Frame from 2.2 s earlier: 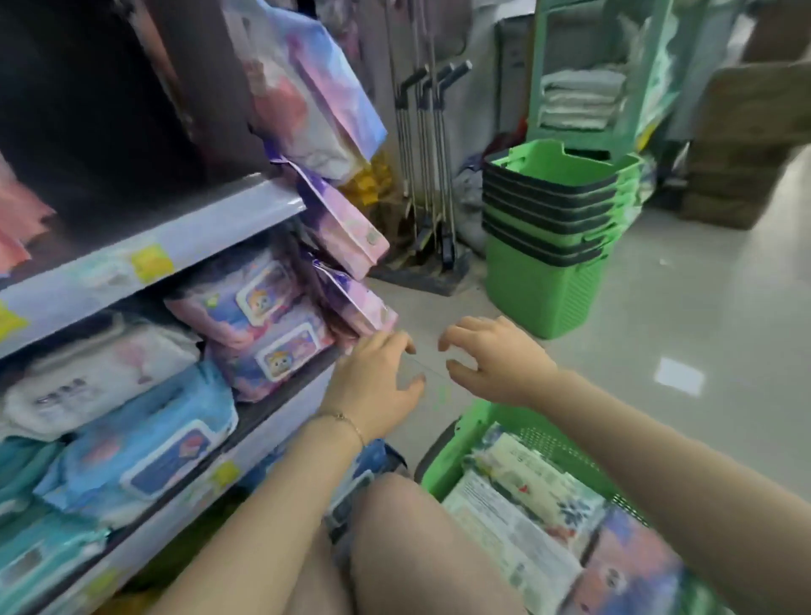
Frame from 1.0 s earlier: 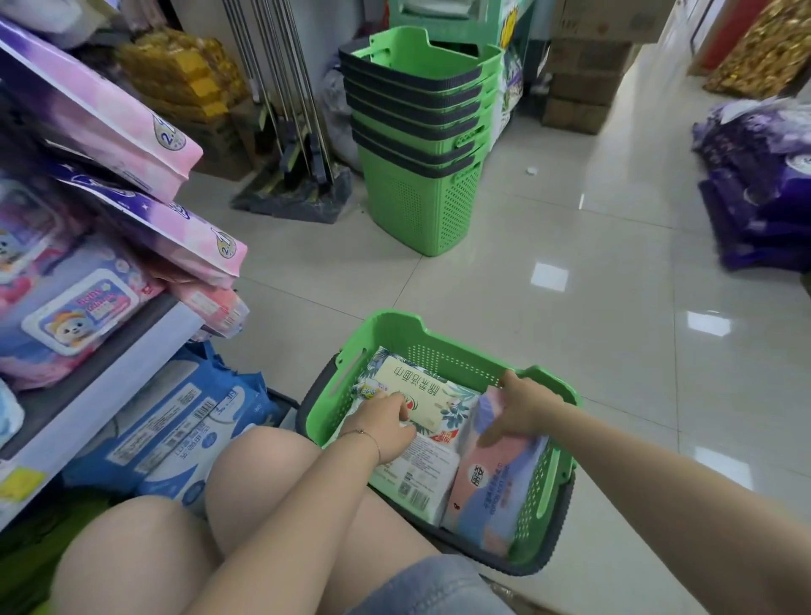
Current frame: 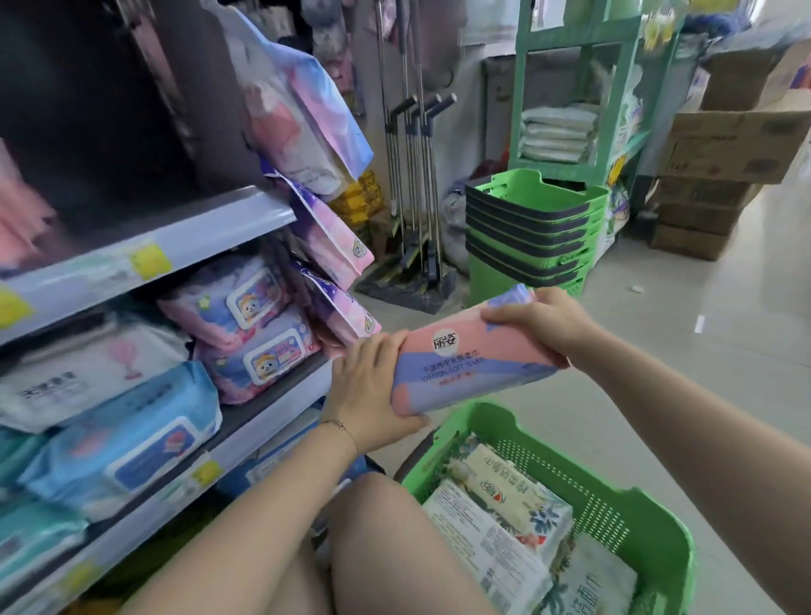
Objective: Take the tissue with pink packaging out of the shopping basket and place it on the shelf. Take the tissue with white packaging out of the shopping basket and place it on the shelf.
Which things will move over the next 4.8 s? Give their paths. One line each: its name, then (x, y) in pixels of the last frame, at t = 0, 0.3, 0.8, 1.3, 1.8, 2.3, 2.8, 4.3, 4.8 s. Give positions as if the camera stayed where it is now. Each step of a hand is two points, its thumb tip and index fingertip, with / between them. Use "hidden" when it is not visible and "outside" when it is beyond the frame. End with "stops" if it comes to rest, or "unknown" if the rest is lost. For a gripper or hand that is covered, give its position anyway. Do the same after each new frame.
pink and blue tissue pack: (475, 355) (363, 306) (63, 178) outside outside outside outside stops
white leaf-print tissue pack: (511, 497) (511, 497) (511, 497) (511, 497) (511, 497) (511, 497) (511, 497) (511, 482) (510, 475)
left hand: (431, 421)/(405, 334) (321, 371)/(291, 285) outside outside outside outside (188, 312)/(192, 284) (490, 465)/(484, 454) (481, 463)/(476, 457)
right hand: (479, 311)/(504, 317) (391, 274)/(420, 240) (119, 206)/(157, 64) outside outside outside (245, 281)/(249, 265) (505, 537)/(552, 481) (514, 507)/(542, 472)

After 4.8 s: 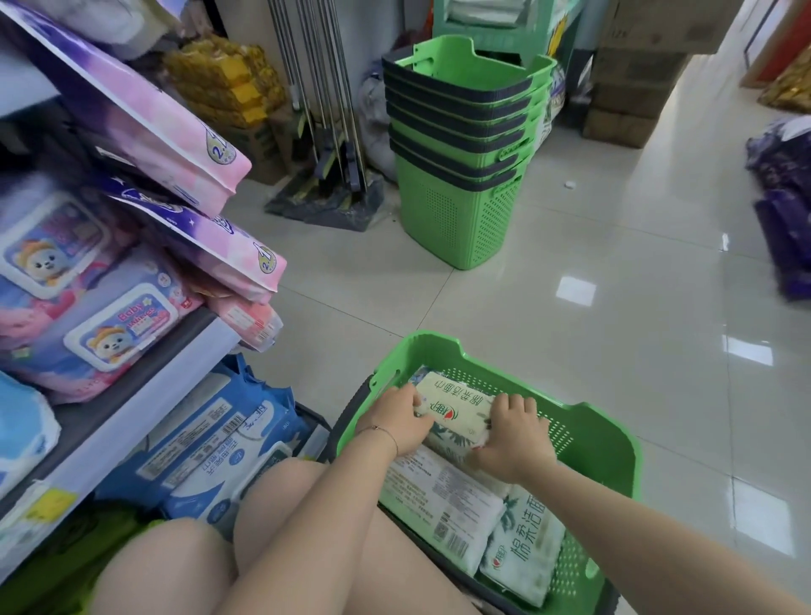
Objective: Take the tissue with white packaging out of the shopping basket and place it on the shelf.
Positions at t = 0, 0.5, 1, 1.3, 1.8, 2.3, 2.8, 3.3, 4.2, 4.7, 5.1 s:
white leaf-print tissue pack: (459, 413) (443, 356) (269, 272) outside outside outside outside stops
white leaf-print tissue pack: (440, 502) (440, 502) (440, 502) (440, 502) (440, 502) (440, 502) (440, 502) (440, 502) (437, 493) (450, 468) (463, 389)
left hand: (426, 411)/(421, 402) (372, 342)/(352, 333) (188, 297)/(79, 173) unknown
right hand: (466, 449)/(492, 404) (463, 379)/(498, 342) (348, 294)/(336, 222) outside outside outside (68, 172)/(102, 155) (431, 352)/(432, 327) (427, 532)/(445, 440) (441, 485)/(452, 435) (462, 392)/(453, 334)

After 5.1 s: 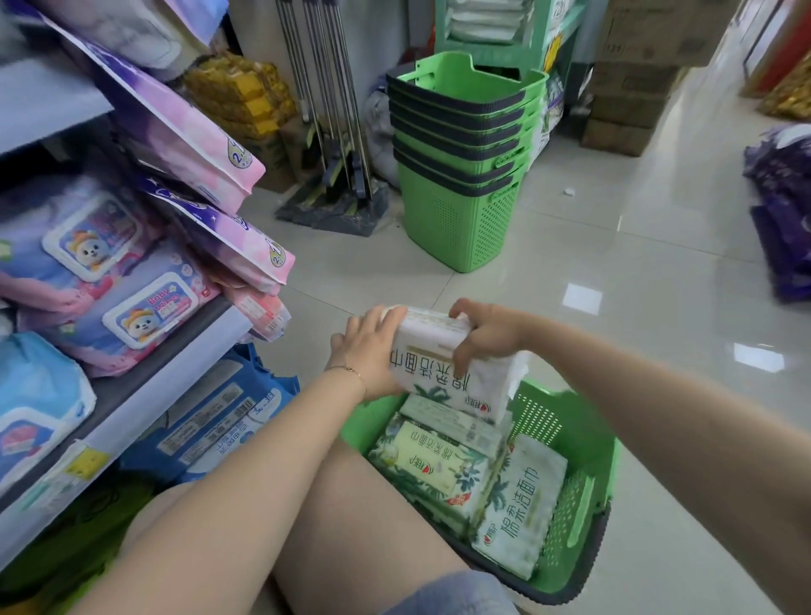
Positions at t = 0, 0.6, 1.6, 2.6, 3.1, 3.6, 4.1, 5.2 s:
white leaf-print tissue pack: (450, 365) (290, 232) outside outside outside stops
left hand: (407, 386)/(404, 308) (221, 256)/(146, 159) unknown
right hand: (451, 371)/(445, 321) (341, 239)/(335, 217) outside outside (333, 281)/(337, 252) (484, 404)/(480, 379) (499, 493)/(515, 434) (516, 506)/(520, 431)

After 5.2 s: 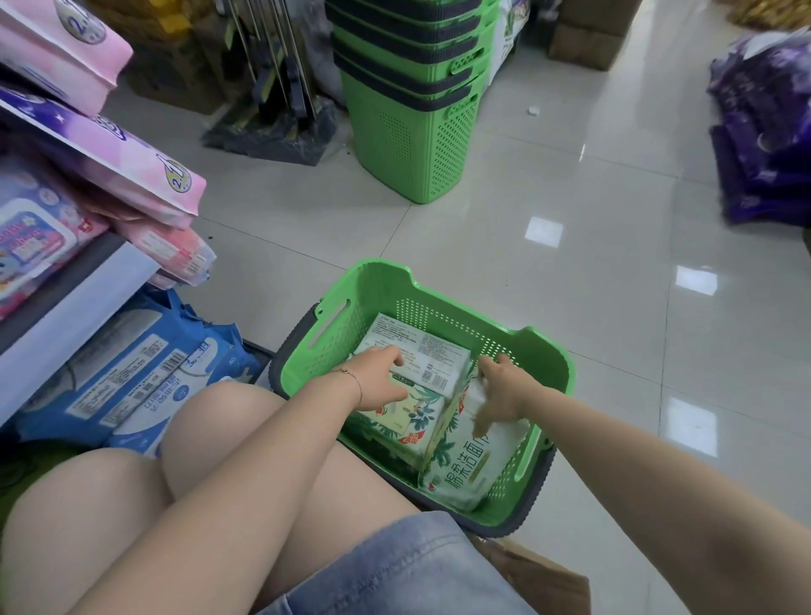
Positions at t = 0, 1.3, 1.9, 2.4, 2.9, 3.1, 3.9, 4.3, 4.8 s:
white leaf-print tissue pack: (418, 354) (418, 354) (418, 354) (418, 354) (418, 354) (418, 354) (418, 354) (418, 354) (405, 343)
left hand: (406, 388)/(403, 361) (35, 288)/outside unknown
right hand: (470, 438)/(475, 365) (17, 192)/outside unknown

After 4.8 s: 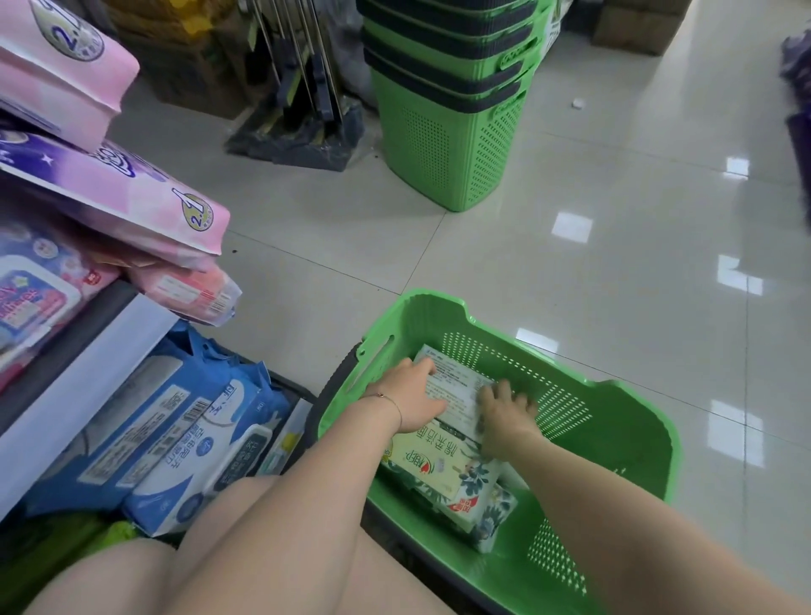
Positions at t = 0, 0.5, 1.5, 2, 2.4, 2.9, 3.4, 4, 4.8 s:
white leaf-print tissue pack: (459, 396) (478, 435) hidden hidden hidden hidden hidden hidden hidden
left hand: (443, 399)/(437, 370) (436, 392)/(427, 357) (240, 102)/(303, 230) unknown
right hand: (484, 447)/(481, 393) (462, 397)/(478, 359) (300, 232)/(374, 132) unknown

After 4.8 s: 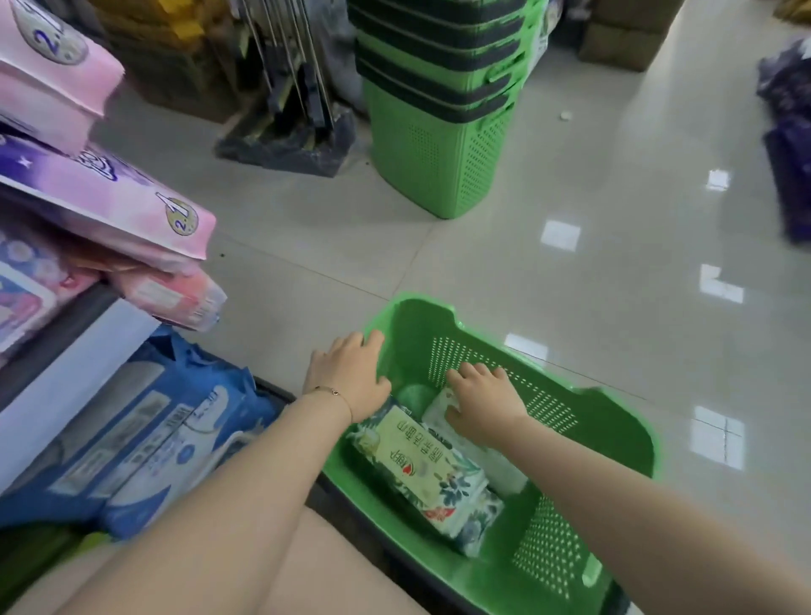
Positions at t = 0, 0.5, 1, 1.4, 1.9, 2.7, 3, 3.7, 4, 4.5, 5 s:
white leaf-print tissue pack: (418, 463) (403, 453) (439, 460) (455, 452) (37, 361) hidden hidden hidden hidden hidden hidden
left hand: (387, 368)/(383, 336) (394, 362)/(386, 333) (396, 372)/(395, 332) (351, 408)/(379, 292) (92, 384)/outside unknown
right hand: (446, 401)/(446, 377) (392, 491)/(401, 411) (425, 446)/(433, 381) (427, 389)/(408, 308) (152, 338)/(32, 103) unknown

